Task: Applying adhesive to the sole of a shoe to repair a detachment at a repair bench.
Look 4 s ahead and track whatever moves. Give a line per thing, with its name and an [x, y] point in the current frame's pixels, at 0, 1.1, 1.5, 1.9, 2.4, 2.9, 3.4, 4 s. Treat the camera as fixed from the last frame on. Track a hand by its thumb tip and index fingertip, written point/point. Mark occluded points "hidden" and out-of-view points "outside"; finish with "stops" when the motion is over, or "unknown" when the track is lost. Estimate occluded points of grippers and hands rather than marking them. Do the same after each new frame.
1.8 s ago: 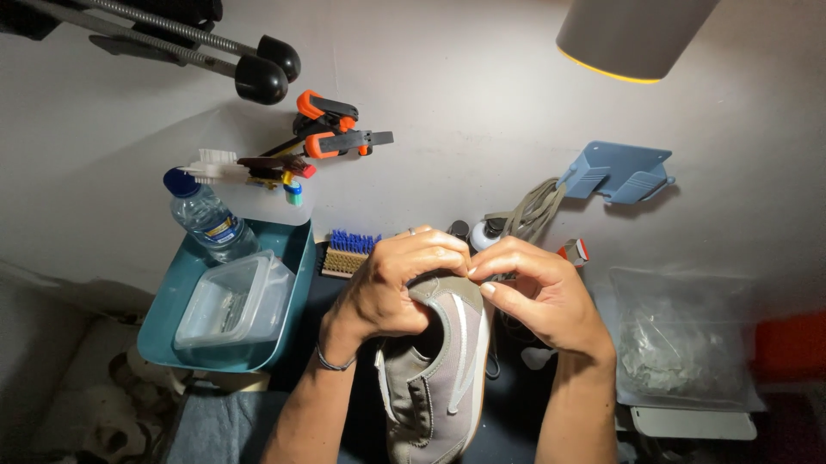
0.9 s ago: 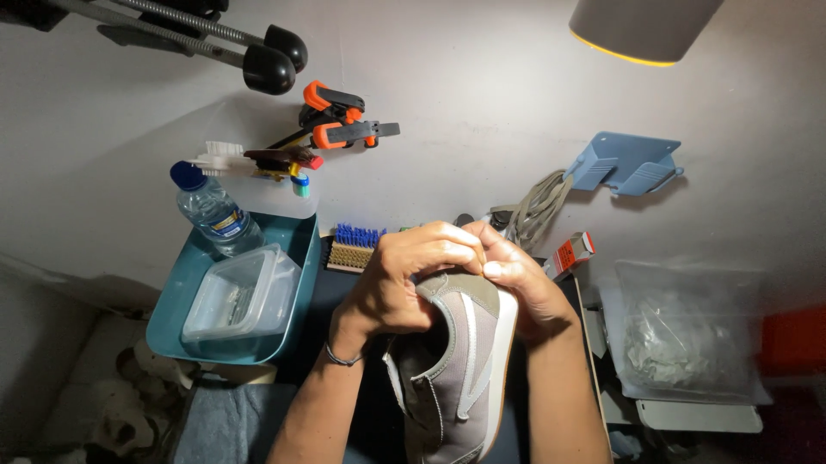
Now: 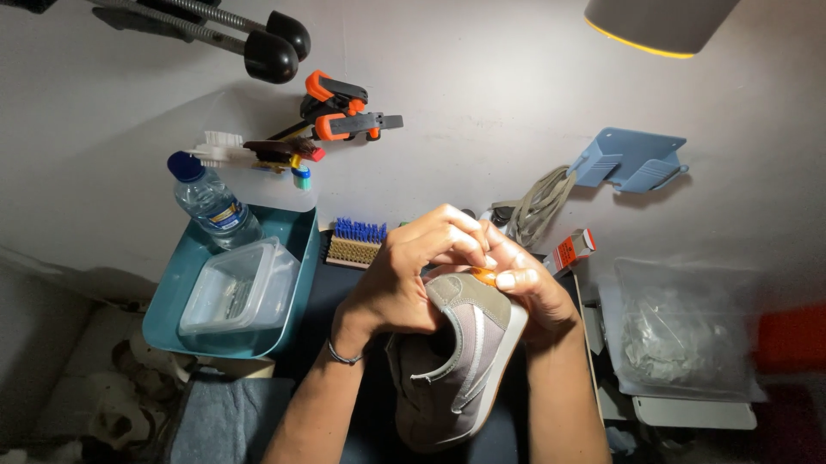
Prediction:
grey sneaker with white stripe: [458, 354] [467, 396] [453, 411] [446, 410] [439, 408] stops
left hand: [489, 290]/[481, 268] [452, 312]/[491, 293] [424, 328]/[467, 315] [423, 340]/[463, 318] [416, 329]/[447, 318] [409, 336]/[445, 317] stops
right hand: [502, 285]/[481, 253] [498, 279]/[467, 273] [470, 298]/[443, 302] [464, 303]/[438, 309] [453, 302]/[428, 309] [449, 318]/[432, 304] [445, 322]/[427, 304] [456, 307]/[429, 299]

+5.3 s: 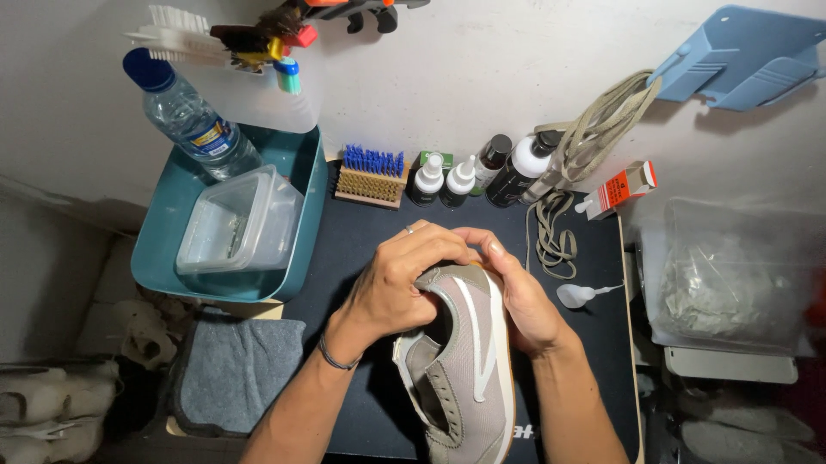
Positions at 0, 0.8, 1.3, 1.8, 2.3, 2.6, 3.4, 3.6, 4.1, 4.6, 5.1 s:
grey sneaker with white stripe: [461, 365] [470, 363] [466, 364] [471, 340] [466, 323] [463, 304] [469, 303] [473, 309] [484, 309] stops
left hand: [427, 281]/[474, 265] [454, 286]/[475, 260] [443, 283]/[472, 269] [456, 261]/[459, 214] [505, 281]/[487, 279] [495, 279]/[477, 280] [521, 299]/[518, 274] [505, 315]/[512, 279] [477, 267]/[461, 267] [441, 259]/[479, 255] [458, 263]/[513, 247]
right hand: [490, 246]/[452, 238] [513, 232]/[454, 232] [492, 248]/[459, 235] [530, 236]/[503, 222] [531, 239]/[502, 227] [530, 244]/[508, 230] [534, 263]/[511, 235] [536, 269]/[516, 240] [541, 270]/[519, 238] [541, 273]/[518, 244] [537, 274]/[526, 251]

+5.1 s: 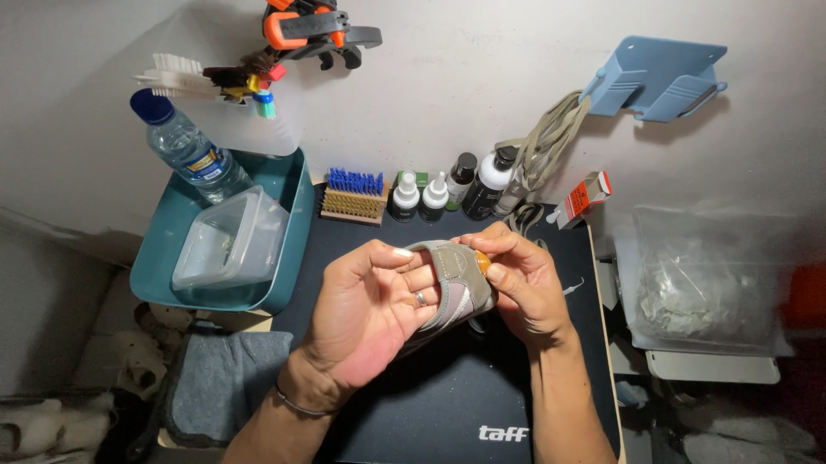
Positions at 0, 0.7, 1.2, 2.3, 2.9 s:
grey sneaker with white stripe: [439, 296] [422, 288] [422, 289] [420, 291] [423, 284]
left hand: [407, 256]/[462, 245] [436, 290]/[459, 264] [443, 294]/[468, 268] [467, 320]/[473, 285] [461, 319]/[473, 288]
right hand: [487, 269]/[477, 249] [499, 284]/[479, 233] [490, 291]/[450, 231] [485, 313]/[446, 246] [514, 283]/[459, 229]

